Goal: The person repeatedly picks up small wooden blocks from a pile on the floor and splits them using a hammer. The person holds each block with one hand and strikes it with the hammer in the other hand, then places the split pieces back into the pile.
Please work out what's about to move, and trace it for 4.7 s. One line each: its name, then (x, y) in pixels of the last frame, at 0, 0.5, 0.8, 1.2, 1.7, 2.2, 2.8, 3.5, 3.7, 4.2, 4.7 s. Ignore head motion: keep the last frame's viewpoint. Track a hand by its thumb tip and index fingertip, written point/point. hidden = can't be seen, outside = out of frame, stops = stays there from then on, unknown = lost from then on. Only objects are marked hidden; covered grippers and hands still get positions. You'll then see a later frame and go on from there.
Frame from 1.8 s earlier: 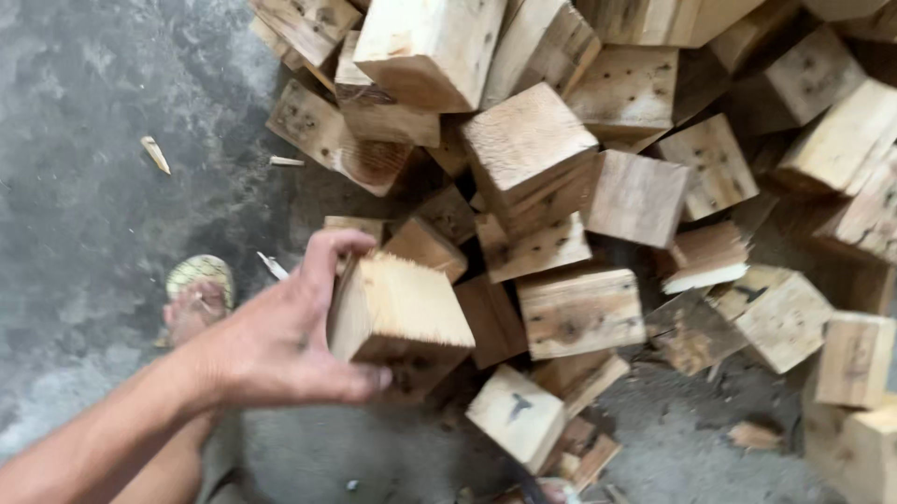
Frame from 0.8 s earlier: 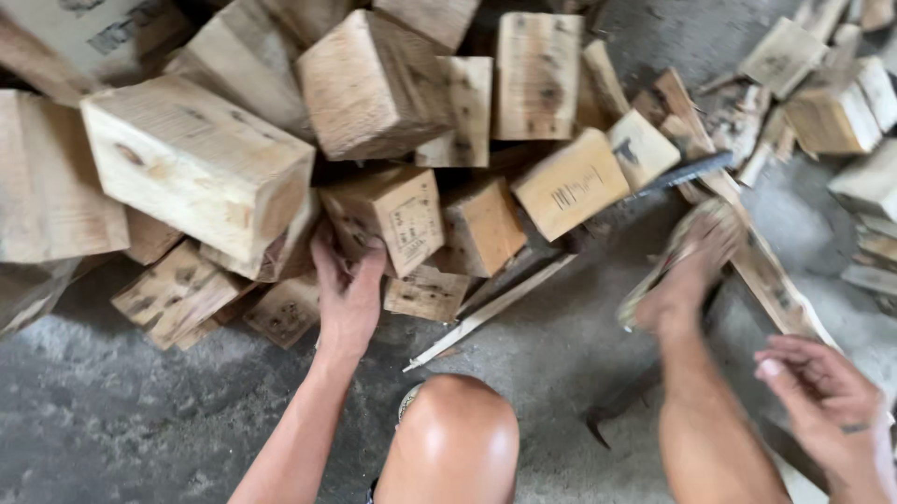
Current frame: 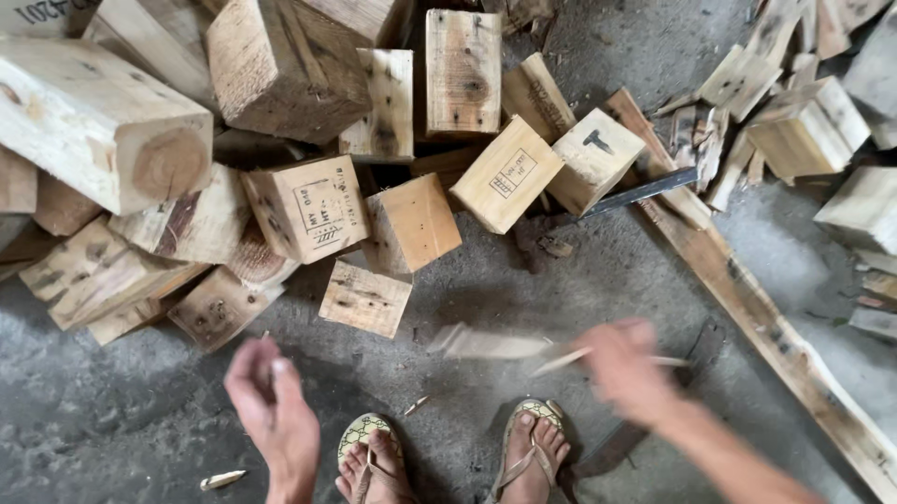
claw hammer with dark handle: (603, 207) (575, 246) (564, 261) (550, 333) (522, 340) (524, 335) (537, 322) (539, 330) (528, 360) (519, 410) (488, 388)
small pale block with nail holes: (366, 297) (366, 297) (366, 297) (366, 297) (366, 297) (366, 297) (366, 297) (366, 297) (391, 274) (437, 311) (450, 300)
short pointed wood chip: (221, 480) (221, 480) (221, 480) (230, 425) hidden hidden hidden hidden hidden hidden hidden
left hand: (287, 363)/(264, 342) (357, 460)/(341, 426) (318, 483)/(307, 460) (256, 415)/(243, 411) (304, 368)/(296, 350) (433, 387)/(438, 371) (436, 318)/(438, 311) (413, 342)/(388, 282) (371, 312)/(359, 241) (438, 346)/(397, 295) (454, 337)/(415, 282)
right hand: (594, 343)/(584, 339) (632, 216)/(640, 187) (589, 291)/(596, 259) (612, 373)/(600, 316) (608, 384)/(591, 329) (594, 380)/(589, 327) (600, 363)/(588, 310) (573, 395)/(581, 349) (532, 365)/(537, 337) (525, 379)/(530, 381) (498, 385)/(514, 375)

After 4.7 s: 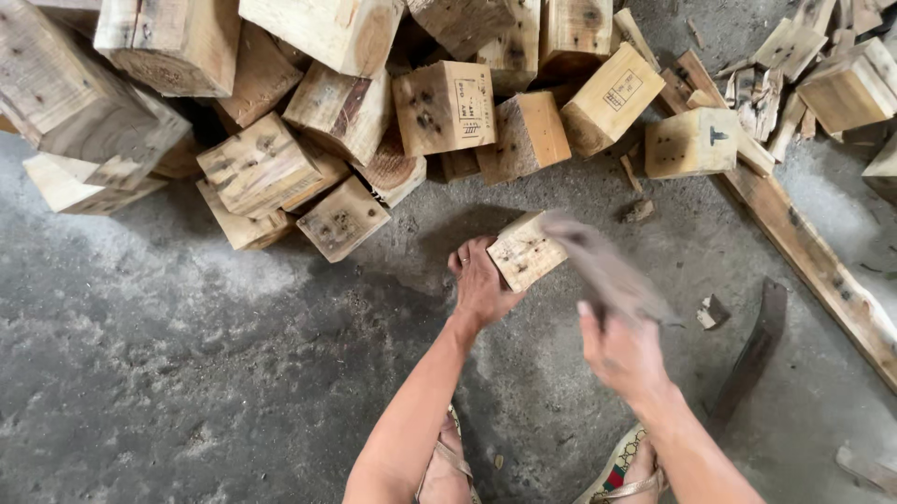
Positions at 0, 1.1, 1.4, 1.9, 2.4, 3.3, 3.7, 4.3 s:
claw hammer with dark handle: (605, 283) (702, 372) (674, 293) (665, 284) (600, 268) (619, 296) (623, 310) (580, 313)
small pale block with nail holes: (526, 252) (521, 231) (523, 231) (528, 233) (527, 226) (532, 233) (494, 258) (354, 276)
left hand: (526, 290)/(494, 234) (522, 270)/(483, 213) (523, 270)/(484, 212) (529, 270)/(486, 212) (530, 265)/(483, 204) (532, 270)/(492, 220) (453, 253)/(511, 273) (360, 305)/(292, 280)
right hand: (589, 311)/(605, 301) (621, 339)/(644, 326) (624, 328)/(643, 313) (618, 313)/(636, 308) (574, 305)/(597, 291) (580, 313)/(596, 308) (587, 330)/(600, 327) (562, 338)/(581, 333)

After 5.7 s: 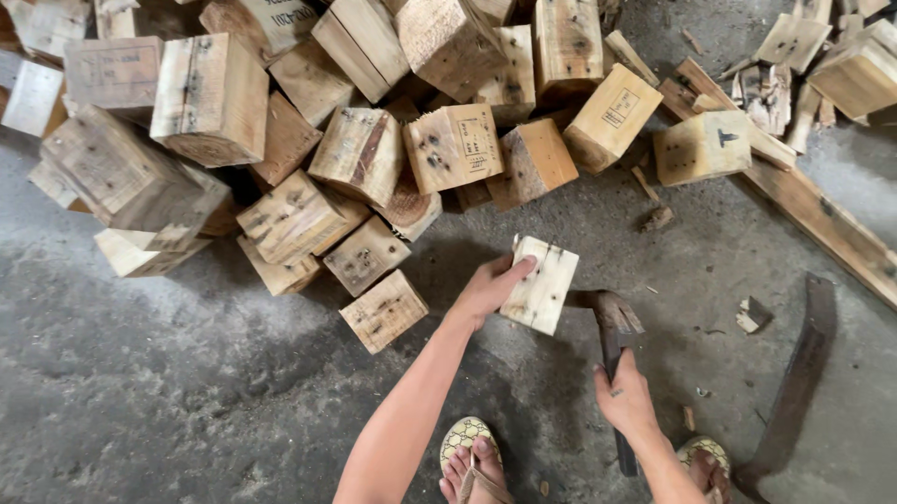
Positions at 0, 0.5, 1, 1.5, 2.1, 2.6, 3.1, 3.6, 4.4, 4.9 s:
claw hammer with dark handle: (611, 346) (618, 346) (679, 330) (673, 319) (604, 299) (604, 307) (617, 317) (757, 381) (602, 303) (581, 316)
cream block with crack and dark nails: (538, 286) (534, 273) (531, 283) (530, 284) (532, 281) (531, 278) (539, 276) (537, 269) stops
left hand: (530, 261)/(517, 255) (545, 310)/(491, 266) (533, 321)/(497, 278) (534, 322)/(496, 280) (536, 315)/(496, 273) (538, 313)/(495, 268) (537, 308)/(504, 262) (542, 305)/(500, 254) (547, 301)/(502, 250) (549, 301)/(506, 247)
right hand: (601, 367)/(618, 361) (600, 359)/(616, 360) (635, 341)/(647, 347) (615, 334)/(629, 324) (600, 299)/(621, 296) (587, 308)/(605, 306) (608, 316)/(629, 314) (639, 337)/(652, 343) (580, 328)/(599, 326) (566, 344)/(583, 333)

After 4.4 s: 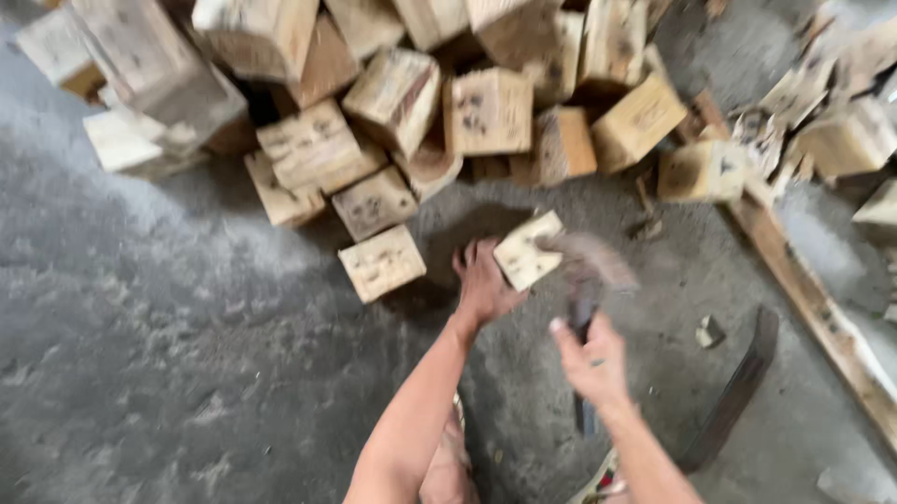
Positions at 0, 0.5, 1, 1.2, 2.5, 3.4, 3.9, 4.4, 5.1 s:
claw hammer with dark handle: (584, 298) (561, 308) (577, 311) (673, 330) (586, 344) (588, 331) (582, 340) stops
cream block with crack and dark nails: (530, 251) (532, 251) (532, 250) (533, 250) (420, 270) stops
tan stamped block with jagged edge: (489, 112) (489, 112) (489, 112) (489, 112) (489, 112) (273, 245) (258, 264) stops
large rough-sawn brown block: (516, 28) (516, 28) (516, 28) (516, 28) (516, 28) (516, 28) (516, 28) (502, 37) (346, 34)
left hand: (531, 289)/(501, 232) (533, 290)/(505, 231) (533, 290)/(499, 230) (532, 289)/(498, 231) (479, 171)/(486, 73) (299, 248)/(216, 225) (461, 51)/outside (446, 22)/(497, 33) (568, 103)/(516, 38)
right hand: (560, 318)/(577, 319) (543, 331)/(559, 324) (547, 328)/(568, 331) (596, 339)/(611, 337) (566, 357)/(578, 363) (564, 346)/(578, 351) (561, 349)/(582, 349) (557, 345)/(579, 343) (556, 349)/(575, 350)

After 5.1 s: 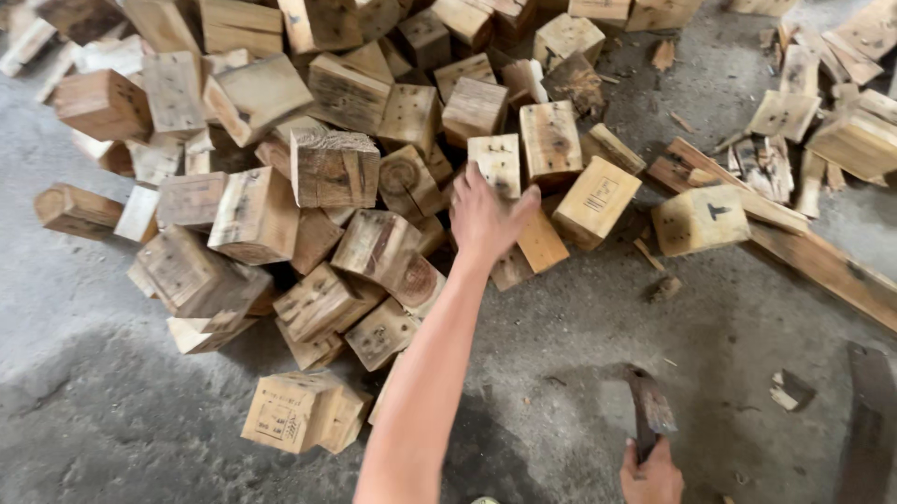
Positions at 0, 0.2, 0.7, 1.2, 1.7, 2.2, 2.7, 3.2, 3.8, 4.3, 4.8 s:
claw hammer with dark handle: (646, 420) (645, 419) (652, 421) (661, 429) (613, 394) (650, 434) (644, 403) (638, 438) (636, 444) (635, 442) (606, 439)
pale yellowish block with dark knot and nails: (495, 165) (492, 159) (515, 359) (554, 354) (545, 358) (548, 359) (544, 358) (470, 355) stops
orange-brown block: (534, 246) (534, 246) (534, 246) (534, 246) (534, 246) (534, 246) (534, 246) (534, 246) (556, 329) (544, 376) (499, 404)
left hand: (531, 199)/(468, 163) (515, 181)/(466, 157) (522, 391)/(487, 334) (564, 384)/(525, 332) (567, 393)/(523, 339) (569, 392)/(526, 340) (568, 388)/(523, 337) (458, 390)/(448, 353) (560, 385)/(564, 350) (521, 396)/(541, 345) (602, 251)/(550, 185)
right hand: (624, 431)/(649, 428) (629, 432)/(654, 426) (631, 439)/(652, 448) (638, 439)/(646, 445) (601, 410)/(624, 398) (616, 429)/(639, 418) (622, 423)/(642, 424) (627, 455)/(643, 460) (626, 460)/(642, 459) (624, 458)/(641, 460) (607, 463)/(622, 460)

